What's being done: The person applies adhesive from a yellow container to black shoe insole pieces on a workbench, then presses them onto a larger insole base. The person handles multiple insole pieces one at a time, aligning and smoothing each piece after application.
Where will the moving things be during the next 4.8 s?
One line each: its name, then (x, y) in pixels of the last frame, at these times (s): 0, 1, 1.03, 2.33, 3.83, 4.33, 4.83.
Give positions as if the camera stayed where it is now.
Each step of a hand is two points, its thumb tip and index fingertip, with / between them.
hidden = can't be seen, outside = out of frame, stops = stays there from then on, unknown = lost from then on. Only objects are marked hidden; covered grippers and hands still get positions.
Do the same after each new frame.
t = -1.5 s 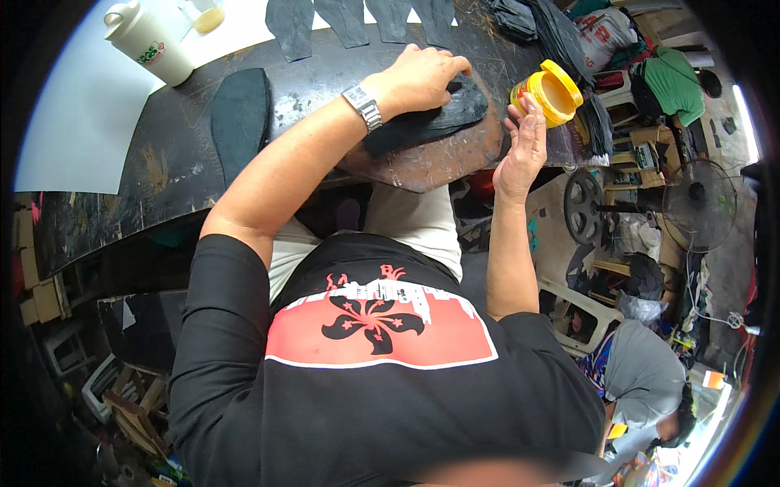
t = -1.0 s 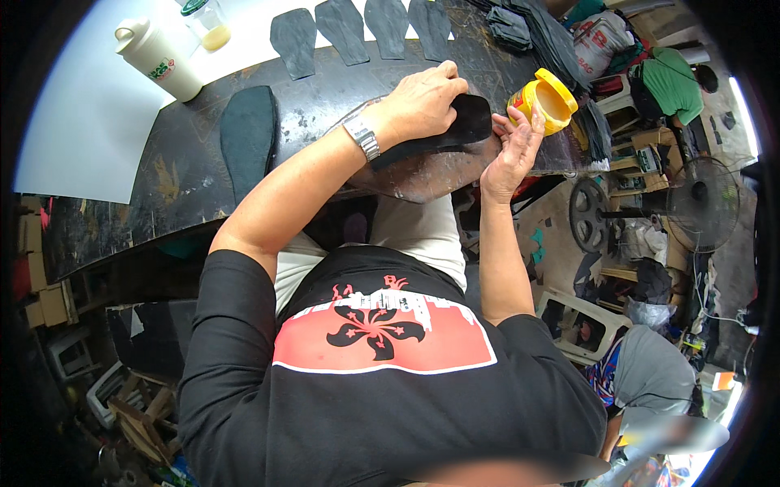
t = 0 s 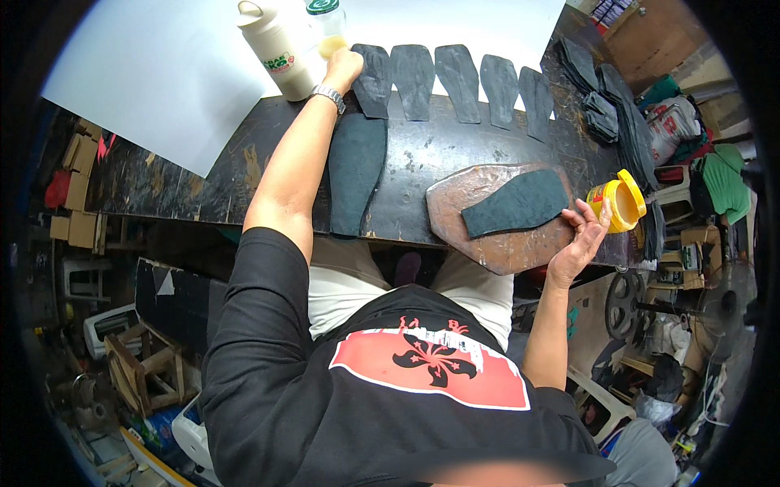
stack of large black insole bases: (356, 168) (356, 168) (356, 168) (342, 192) (352, 190) stops
left hand: (353, 54)/(351, 51) (341, 98)/(335, 80) (339, 97)/(332, 77) (373, 168)/(349, 103) (466, 228)/(481, 213) (465, 232)/(474, 218) (451, 214)/(472, 185)
right hand: (600, 226)/(602, 199) (591, 219)/(600, 199) (591, 218)/(600, 199) (579, 208)/(596, 193) (539, 192)/(557, 168) (515, 204)/(524, 168) (469, 246)/(469, 202)

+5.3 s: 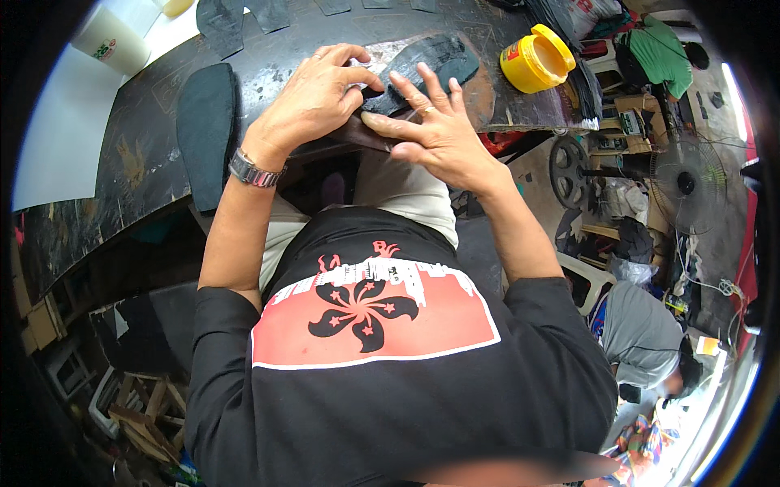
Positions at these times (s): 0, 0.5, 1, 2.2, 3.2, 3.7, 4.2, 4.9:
black insole piece: (423, 69) (420, 77) (418, 76) (409, 81) (447, 65) (182, 37) (183, 60) (174, 65)
left hand: (358, 90)/(371, 84) (400, 61)/(422, 37) (403, 57)/(414, 45) (408, 55)/(413, 42) (435, 53)/(444, 34) (168, 31)/(176, 13) (164, 58)/(155, 52) (273, 56)/(265, 24)
right hand: (394, 151)/(375, 114) (462, 66)/(469, 46) (381, 140)/(418, 86) (379, 138)/(395, 77) (550, 87)/(529, 63) (514, 72)/(508, 50) (499, 66)/(501, 47) (498, 65)/(484, 49)

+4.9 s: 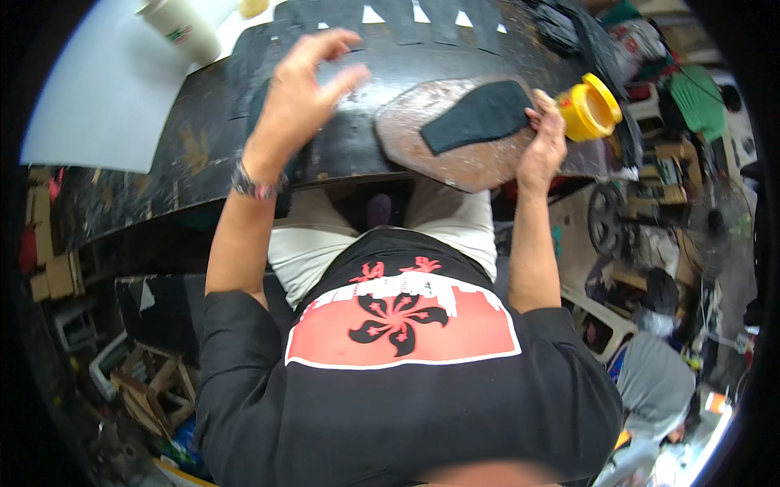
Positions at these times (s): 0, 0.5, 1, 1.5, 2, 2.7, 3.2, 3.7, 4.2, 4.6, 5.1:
left hand: (350, 77)/(345, 45) (421, 149)/(431, 134) (426, 147)/(433, 134) (425, 143)/(432, 132) (423, 142)/(429, 131) (410, 128)/(431, 123) (454, 110)/(458, 95) (466, 103)/(469, 99) (467, 95)/(475, 88) (475, 90)/(474, 83) (479, 96)/(484, 81)
right hand: (552, 112)/(539, 95) (597, 117)/(598, 115) (602, 110)/(602, 133) (501, 104)/(519, 81) (477, 126)/(478, 89) (428, 187)/(418, 142) (524, 111)/(526, 89) (461, 156)/(501, 118) (502, 128)/(512, 94) (461, 162)/(469, 119) (566, 141)/(546, 119)

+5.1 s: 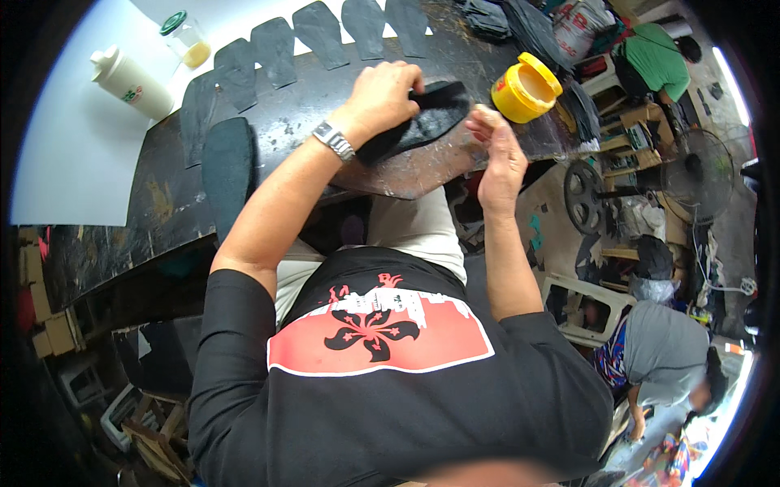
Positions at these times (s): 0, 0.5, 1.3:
black insole piece: (420, 119) (363, 65) hidden
left hand: (412, 103)/(415, 87) (347, 53)/(349, 31) (227, 32)/(219, 16)
right hand: (503, 127)/(480, 110) (519, 119)/(511, 94) (509, 121)/(505, 93)

